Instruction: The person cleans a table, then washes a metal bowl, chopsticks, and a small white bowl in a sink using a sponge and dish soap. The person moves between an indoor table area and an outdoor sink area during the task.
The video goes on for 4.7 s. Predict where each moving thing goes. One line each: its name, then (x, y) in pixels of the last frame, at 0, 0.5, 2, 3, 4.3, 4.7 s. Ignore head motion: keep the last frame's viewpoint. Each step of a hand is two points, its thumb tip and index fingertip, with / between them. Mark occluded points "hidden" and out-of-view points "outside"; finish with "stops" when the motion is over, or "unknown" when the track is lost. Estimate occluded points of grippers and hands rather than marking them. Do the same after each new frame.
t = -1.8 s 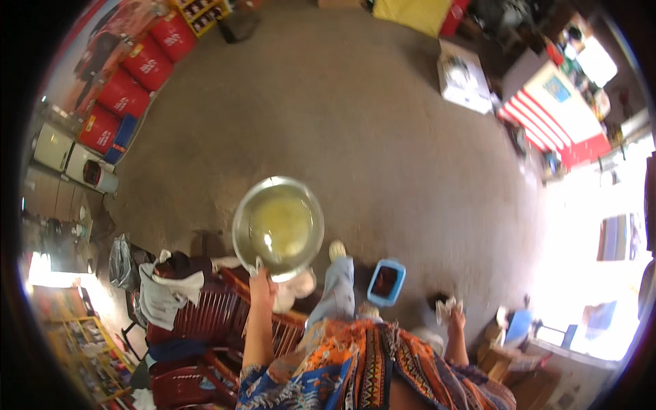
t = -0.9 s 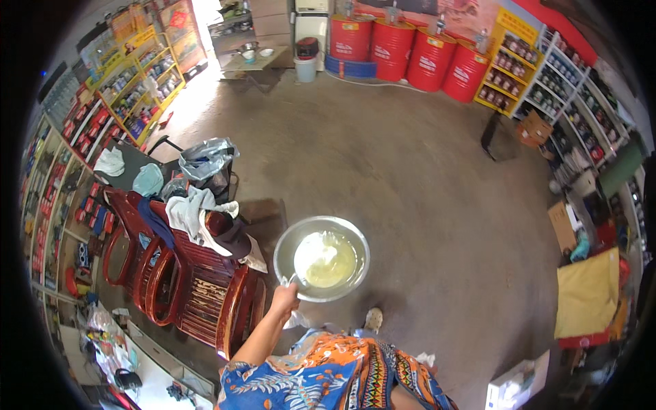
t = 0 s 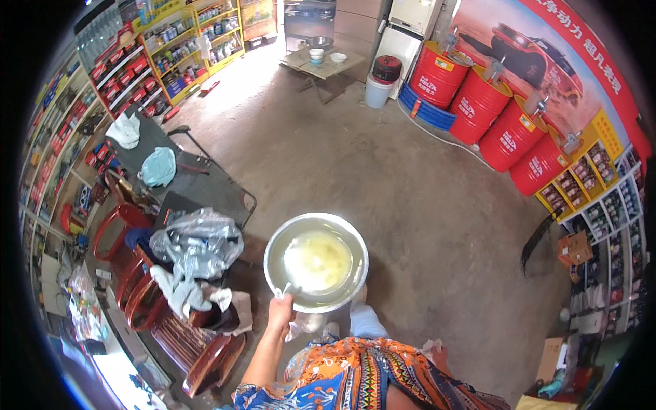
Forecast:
round metal bowl: (316, 262) (298, 167) (249, 51) (281, 28) (304, 72) (310, 50)
clear plastic bag of white food: (305, 324) (311, 214) (251, 60) (266, 34) (300, 26) (314, 16)
crumpled white wiping cloth: (432, 348) (423, 237) (310, 72) stops
left hand: (293, 296)/(294, 301) (286, 197)/(288, 200) (241, 55)/(240, 55) (269, 30)/(266, 30) (303, 21)/(300, 22) (316, 12)/(313, 14)
right hand: (431, 348)/(437, 347) (424, 226)/(430, 225) (309, 64)/(312, 63) (282, 32)/(281, 36) (294, 68)/(293, 71) (321, 33)/(326, 38)

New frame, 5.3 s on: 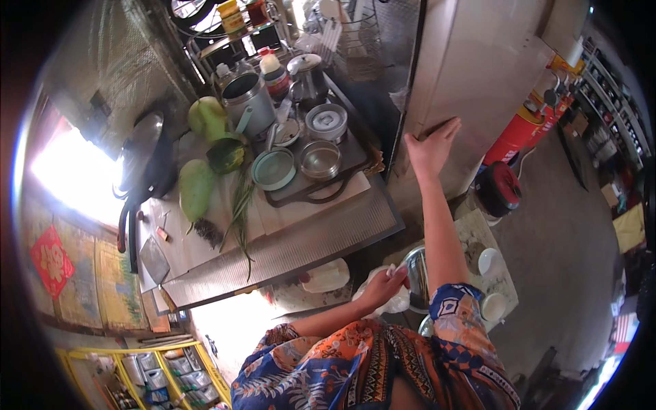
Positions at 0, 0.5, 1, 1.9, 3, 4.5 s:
clear plastic bag of white food: (384, 290) (407, 259) (455, 212) outside outside outside
upper refrigerator door: (472, 77) (562, 117) (582, 136) (582, 136) (582, 136) (558, 185)
left hand: (404, 266)/(405, 287) (452, 225)/(451, 248) (506, 234)/(502, 232) (433, 64)/(427, 58) (429, 52)/(423, 54) (488, 116)/(493, 97)
right hand: (411, 134)/(460, 121) (474, 227)/(510, 222) (453, 227)/(468, 214) outside outside (536, 244)/(538, 241)

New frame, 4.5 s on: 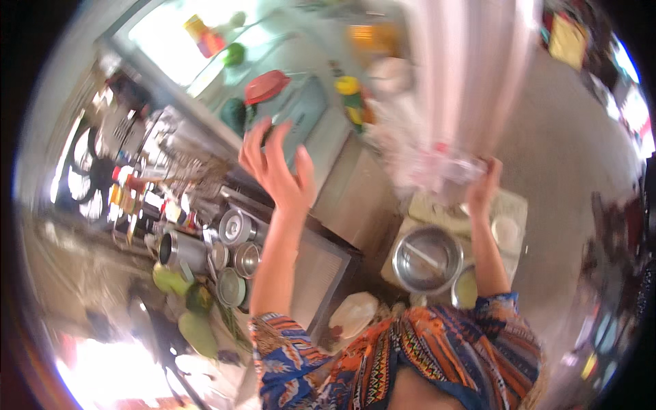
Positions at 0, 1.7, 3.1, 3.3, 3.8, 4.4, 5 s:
round metal bowl: (472, 289) (485, 287) outside outside outside (189, 359) (176, 319)
upper refrigerator door: (456, 92) (335, 120) hidden hidden hidden hidden hidden
left hand: (300, 146)/(289, 126) (323, 292)/(314, 277) outside outside outside (207, 399)/(211, 399) (207, 381)/(210, 381)
right hand: (481, 163)/(483, 158) (488, 307)/(485, 315) outside outside (215, 409)/outside (190, 358)/(195, 359) (179, 319)/(183, 321)

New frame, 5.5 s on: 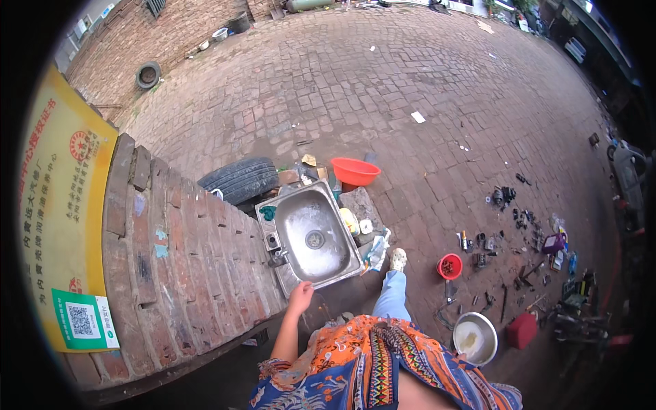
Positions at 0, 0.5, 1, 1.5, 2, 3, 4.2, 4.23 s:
round metal bowl: (475, 339) (446, 97) (395, 160) (321, 236) (309, 248) (315, 224) (300, 221) (301, 226)
left hand: (311, 288)/(310, 284) (354, 302)/(350, 302) (327, 267)/(316, 263) (280, 261)/(274, 259) (278, 255)/(276, 259) (280, 262)/(282, 256) (282, 256)/(280, 255) (282, 256)/(280, 255)
right hand: (465, 348)/(461, 347) (459, 105)/(468, 104) (409, 170)/(408, 173) (341, 244)/(344, 237) (327, 255)/(330, 252) (333, 232)/(336, 231) (329, 228)/(323, 209) (329, 234)/(325, 216)

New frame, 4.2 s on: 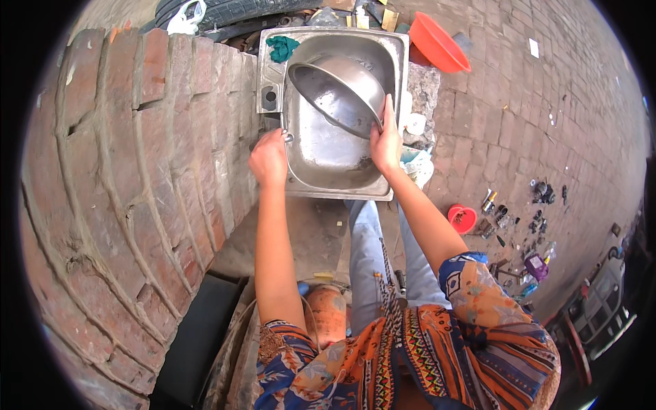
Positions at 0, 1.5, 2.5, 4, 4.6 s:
round metal bowl: (338, 95) (329, 137) stops
metal tap handle: (282, 136) (269, 131) stops
left hand: (283, 137)/(280, 132) (269, 126)/(265, 133) (268, 126)/(263, 134) (268, 129)/(266, 129) (272, 139)/(260, 131)
right hand: (378, 131)/(388, 101) (357, 166)/(363, 152) (362, 166)/(368, 153) stops

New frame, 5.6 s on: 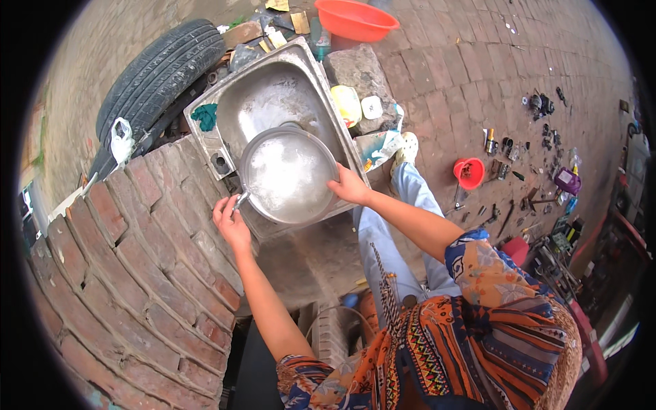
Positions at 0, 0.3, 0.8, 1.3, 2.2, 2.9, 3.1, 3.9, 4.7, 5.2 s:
round metal bowl: (289, 175) (321, 168) (437, 128) (486, 116) (389, 266) (223, 346) (195, 341) (163, 361) (198, 387) (231, 396)
yellow dish soap bottle: (345, 106) (345, 106) (342, 106) (358, 116) (356, 334) (308, 354) (298, 350) (246, 351) (220, 347) (244, 379)
left hand: (237, 213)/(235, 197) (247, 206)/(234, 192) (341, 107)/(332, 104) (382, 124)/(383, 125) (376, 341)/(376, 338) (317, 362)/(321, 364) (307, 359)/(312, 359) (243, 355)/(249, 354) (218, 350)/(222, 348) (244, 383)/(245, 380)
right hand: (331, 183)/(329, 161) (367, 179)/(363, 162) (469, 156)/(466, 150) (508, 150)/(505, 145) (435, 286)/(431, 271) (233, 354)/(233, 346) (205, 349)/(205, 342) (159, 359)/(160, 358) (188, 384)/(190, 382) (221, 394)/(222, 392)

